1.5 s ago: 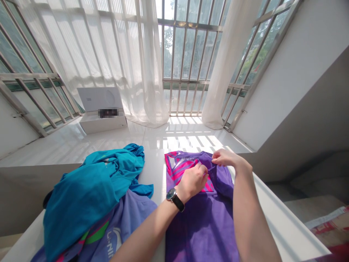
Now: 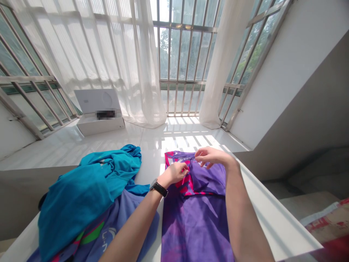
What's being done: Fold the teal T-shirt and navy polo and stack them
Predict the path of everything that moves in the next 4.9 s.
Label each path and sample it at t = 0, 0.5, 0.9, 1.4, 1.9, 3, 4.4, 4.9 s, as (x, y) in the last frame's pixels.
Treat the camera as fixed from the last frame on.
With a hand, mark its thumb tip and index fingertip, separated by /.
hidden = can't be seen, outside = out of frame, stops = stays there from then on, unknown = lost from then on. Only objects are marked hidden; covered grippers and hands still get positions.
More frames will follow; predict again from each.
left hand: (187, 171)/(188, 172) (199, 193)/(198, 186) (191, 189)/(193, 184) (194, 192)/(194, 191) (193, 191)/(195, 194) (165, 154)/(167, 149) (166, 165)/(165, 168) (167, 163)/(168, 162)
right hand: (196, 161)/(197, 159) (197, 162)/(198, 161) (188, 165)/(184, 163) (188, 161)/(186, 162) (187, 162)/(185, 162) (182, 159)/(183, 162) (181, 159)/(182, 160) (189, 161)/(188, 160)

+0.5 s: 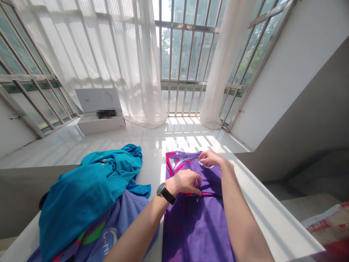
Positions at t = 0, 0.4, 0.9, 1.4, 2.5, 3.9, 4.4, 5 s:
left hand: (200, 194)/(199, 187) (192, 190)/(194, 185) (195, 192)/(195, 191) (194, 191)/(196, 195) (166, 154)/(169, 149) (167, 165)/(166, 168) (168, 163)/(169, 162) (192, 177)/(192, 179)
right hand: (198, 162)/(199, 161) (189, 165)/(185, 163) (189, 162)/(187, 162) (188, 163)/(186, 163) (183, 159)/(184, 162) (182, 159)/(183, 161) (190, 161)/(189, 161) (218, 153)/(218, 152)

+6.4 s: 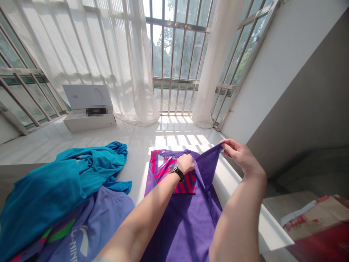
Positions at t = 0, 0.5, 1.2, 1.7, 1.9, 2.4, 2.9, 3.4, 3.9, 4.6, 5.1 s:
purple T-shirt with pink stripes: (183, 203) (186, 203) (182, 202) (182, 203) (183, 203) (181, 202) (178, 203) (182, 206) (172, 210) (175, 209) (174, 209)
left hand: (191, 162)/(191, 163) (199, 163)/(197, 167) (189, 164)/(187, 163) (195, 166)/(196, 166) (197, 165)/(199, 165) (205, 161)/(200, 161) (169, 172)/(172, 174) (166, 170)/(166, 163) (162, 170)/(168, 163) (165, 168)/(167, 167) (164, 167)/(166, 166)
right hand: (220, 144)/(220, 145) (223, 139)/(223, 141) (221, 141)/(220, 143) (219, 141)/(217, 142) (218, 141)/(217, 142) (207, 143)/(206, 144) (186, 151)/(186, 150) (182, 179)/(182, 172) (174, 211)/(171, 197) (181, 202)/(184, 190) (183, 202)/(185, 190)

